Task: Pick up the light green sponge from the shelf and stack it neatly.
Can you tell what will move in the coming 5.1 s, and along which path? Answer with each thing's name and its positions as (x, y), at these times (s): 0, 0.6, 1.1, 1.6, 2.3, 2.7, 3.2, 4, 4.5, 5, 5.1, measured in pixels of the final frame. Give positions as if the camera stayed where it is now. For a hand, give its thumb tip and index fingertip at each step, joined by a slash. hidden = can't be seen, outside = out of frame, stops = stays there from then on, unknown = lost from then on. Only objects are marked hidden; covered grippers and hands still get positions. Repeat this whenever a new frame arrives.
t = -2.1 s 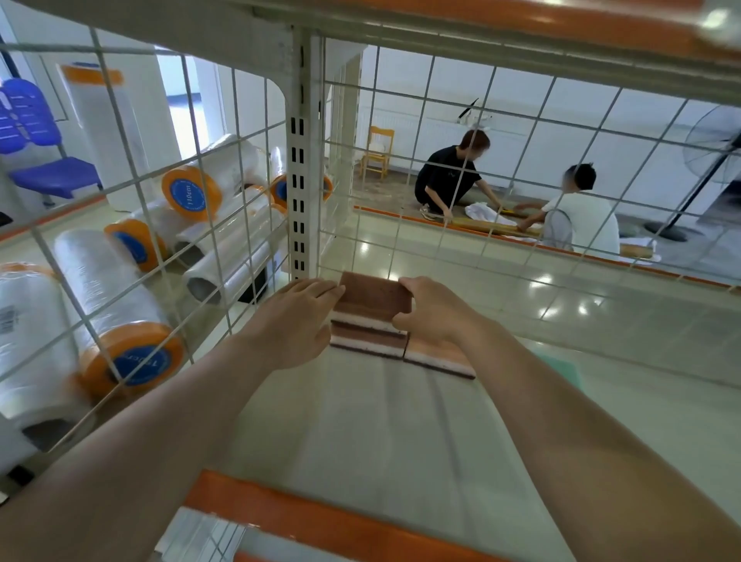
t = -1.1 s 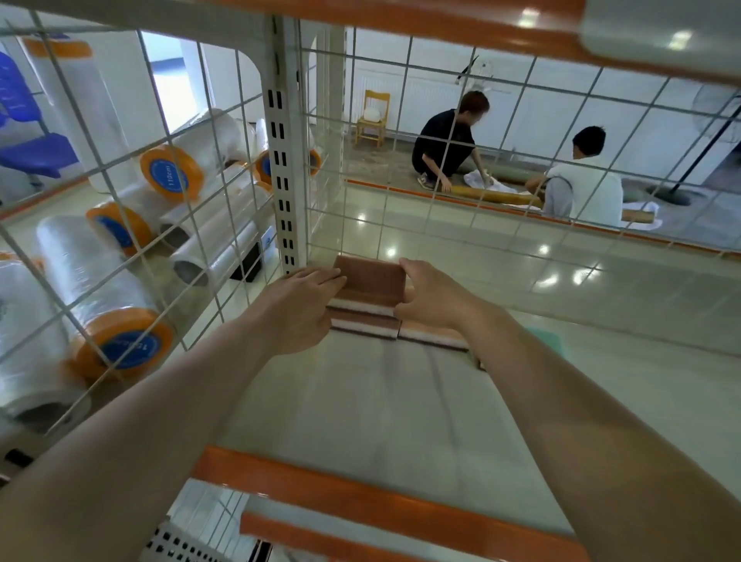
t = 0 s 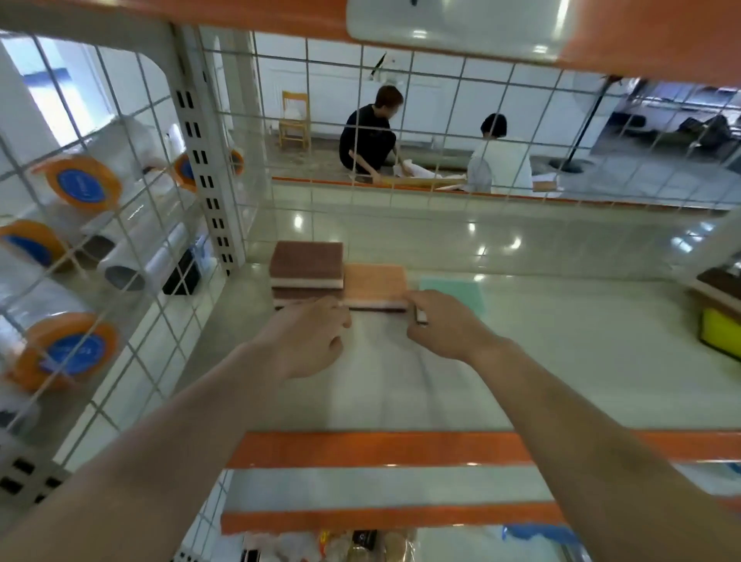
left hand: (340, 328)/(352, 315) (433, 387)/(436, 361) (595, 426)/(588, 393) outside/(737, 415) outside outside outside outside outside outside outside
right hand: (406, 322)/(399, 294) (529, 418)/(519, 372) outside/(727, 433) outside outside outside outside outside outside outside outside

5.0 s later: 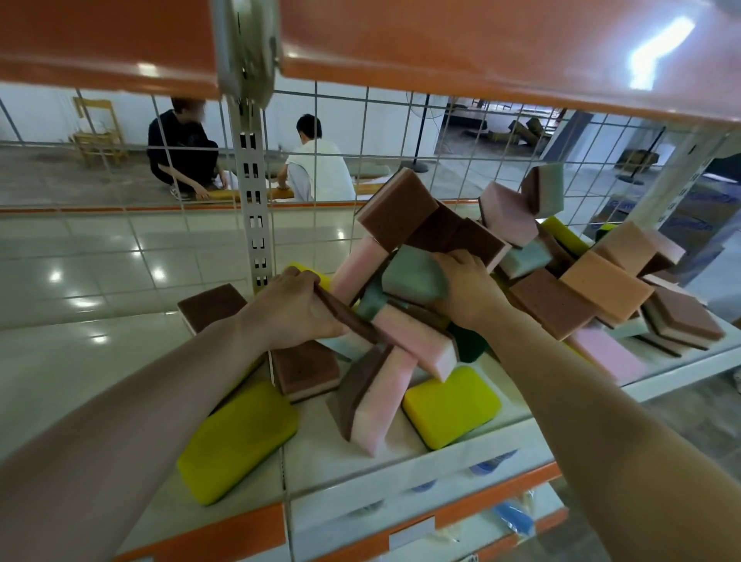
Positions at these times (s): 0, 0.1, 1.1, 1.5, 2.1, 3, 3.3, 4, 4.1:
light green sponge with brown scouring pad: (415, 276) (415, 274) (304, 290) (183, 312) outside outside outside outside outside
light green sponge with brown scouring pad: (345, 322) (345, 321) (232, 323) (75, 345) outside outside outside outside outside
left hand: (350, 326)/(322, 280) (350, 326)/(322, 279) (230, 341)/(195, 261) (59, 382)/(19, 283) outside outside outside outside outside
right hand: (426, 297)/(431, 249) (425, 300)/(432, 251) (308, 326)/(320, 264) (173, 358)/(202, 282) outside outside outside outside outside

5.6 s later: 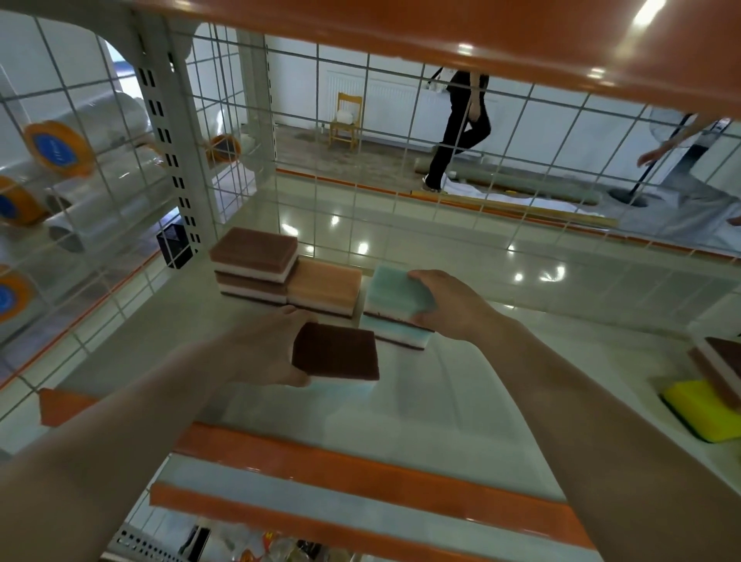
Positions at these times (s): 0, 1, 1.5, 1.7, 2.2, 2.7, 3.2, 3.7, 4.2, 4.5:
light green sponge with brown scouring pad: (399, 297) (392, 295) (390, 288) (387, 283) (386, 280) (393, 284) (401, 289) stops
light green sponge with brown scouring pad: (336, 353) (334, 356) (334, 353) (332, 349) (332, 347) (352, 338) (389, 329) (405, 334) (395, 331) (391, 338)
left hand: (319, 375)/(322, 312) (316, 378)/(320, 319) (319, 375)/(321, 313) (317, 371)/(320, 312) (318, 370)/(322, 311) (339, 355)/(327, 314) (374, 326)/(352, 322) (379, 318)/(369, 331) (356, 364)/(382, 287) (331, 372)/(367, 297)
right hand: (409, 315)/(407, 266) (403, 316)/(403, 268) (408, 304)/(402, 265) (404, 297)/(398, 261) (403, 297)/(397, 260) (415, 318)/(405, 268) (430, 361)/(421, 295) (432, 351)/(430, 304) (427, 339)/(426, 325) (425, 342)/(421, 330)

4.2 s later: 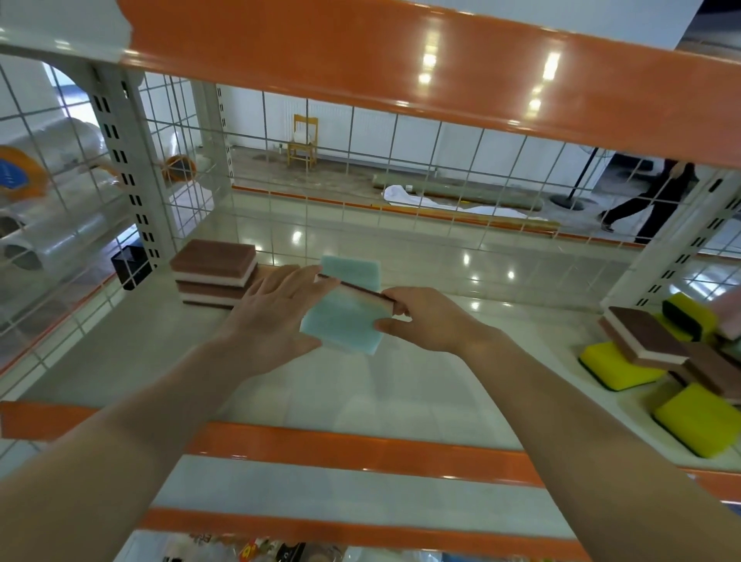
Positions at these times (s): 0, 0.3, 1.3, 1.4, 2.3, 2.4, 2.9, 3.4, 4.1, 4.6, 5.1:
light green sponge with brown scouring pad: (346, 316) (343, 322) (339, 256) (342, 254) (351, 255) stops
left hand: (315, 350)/(332, 279) (292, 360)/(320, 288) (319, 277)/(310, 224) (321, 274)/(312, 220) (324, 263)/(329, 226) (324, 263)/(329, 225) (322, 263)/(328, 225) (322, 265)/(328, 228) (323, 272)/(324, 223) (312, 291)/(314, 250) (324, 348)/(332, 326)
right hand: (374, 321)/(373, 310) (372, 323)/(370, 315) (391, 299)/(395, 254) (391, 296)/(394, 252) (388, 285)/(389, 246) (389, 284)/(390, 245) (386, 284)/(387, 245) (386, 286)/(387, 246) (385, 287)/(385, 245) (389, 306)/(388, 262) (404, 355)/(403, 304)

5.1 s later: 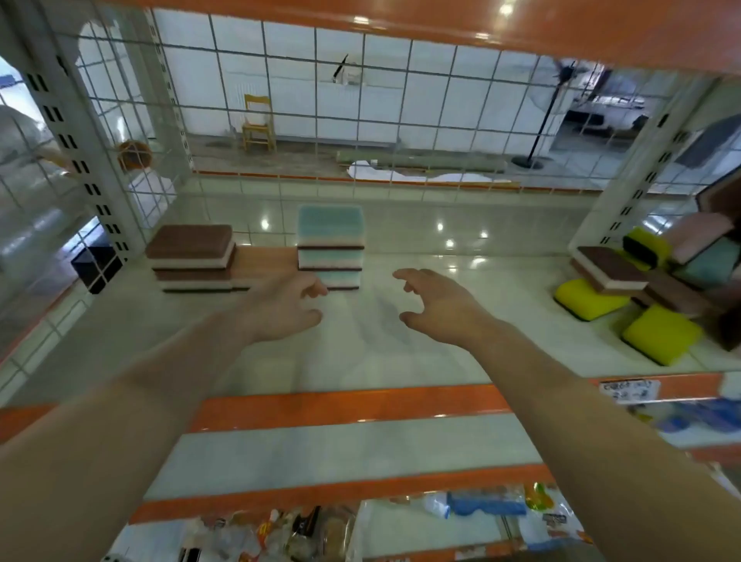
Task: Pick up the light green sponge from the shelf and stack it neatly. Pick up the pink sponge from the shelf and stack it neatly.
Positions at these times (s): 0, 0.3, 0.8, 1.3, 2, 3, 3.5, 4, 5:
pink sponge with dark brown top: (608, 269) (608, 269) (608, 269) (608, 269) (608, 269) (608, 272) (607, 274) (618, 259) (451, 321)
pink sponge with brown top: (673, 294) (673, 294) (673, 294) (673, 294) (673, 294) (655, 291) (650, 292) (667, 269) (510, 310)
left hand: (318, 314)/(324, 293) (388, 323)/(390, 299) (521, 342)/(514, 319) (594, 330)/(577, 307) (640, 279)/(612, 255) (642, 283)/(593, 239) (642, 287)/(586, 247) (650, 277)/(600, 229) (493, 339)/(418, 290)
right hand: (397, 310)/(391, 263) (462, 329)/(457, 280) (609, 345)/(595, 298) (702, 357)/(683, 311) (705, 299)/(699, 286) (651, 289)/(662, 291) (644, 291)/(656, 289) (665, 267)/(677, 252) (509, 313)/(514, 293)

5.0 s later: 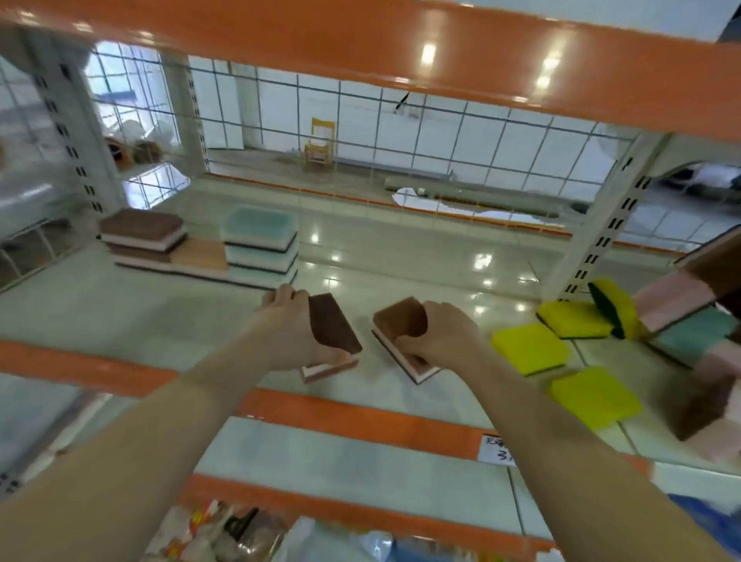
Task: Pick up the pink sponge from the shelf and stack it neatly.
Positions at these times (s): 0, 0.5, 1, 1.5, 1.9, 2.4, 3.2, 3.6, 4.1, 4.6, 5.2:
pink sponge with dark brown top: (331, 334) (222, 341) (164, 316) (127, 305) (88, 281) (69, 268) (57, 264) (52, 257) (58, 255) (53, 251) (62, 255)
pink sponge with brown top: (404, 336) (317, 355) (272, 333) (215, 317) (170, 303) (141, 296) (123, 241) (122, 209) stops
left hand: (354, 357)/(308, 298) (239, 365)/(191, 308) (184, 332)/(132, 292) (149, 312)/(88, 285) (110, 286)/(53, 265) (78, 278)/(40, 251) (58, 272)/(32, 244) (52, 265)/(35, 238) (57, 263)/(44, 235) (42, 255)/(52, 233) (61, 261)/(53, 236)
right hand: (396, 337)/(417, 320) (308, 356)/(334, 333) (259, 340)/(281, 320) (202, 326)/(216, 300) (160, 309)/(164, 287) (128, 305)/(140, 265) (118, 257)/(137, 214) (122, 223)/(134, 195) (124, 214)/(132, 194) stops

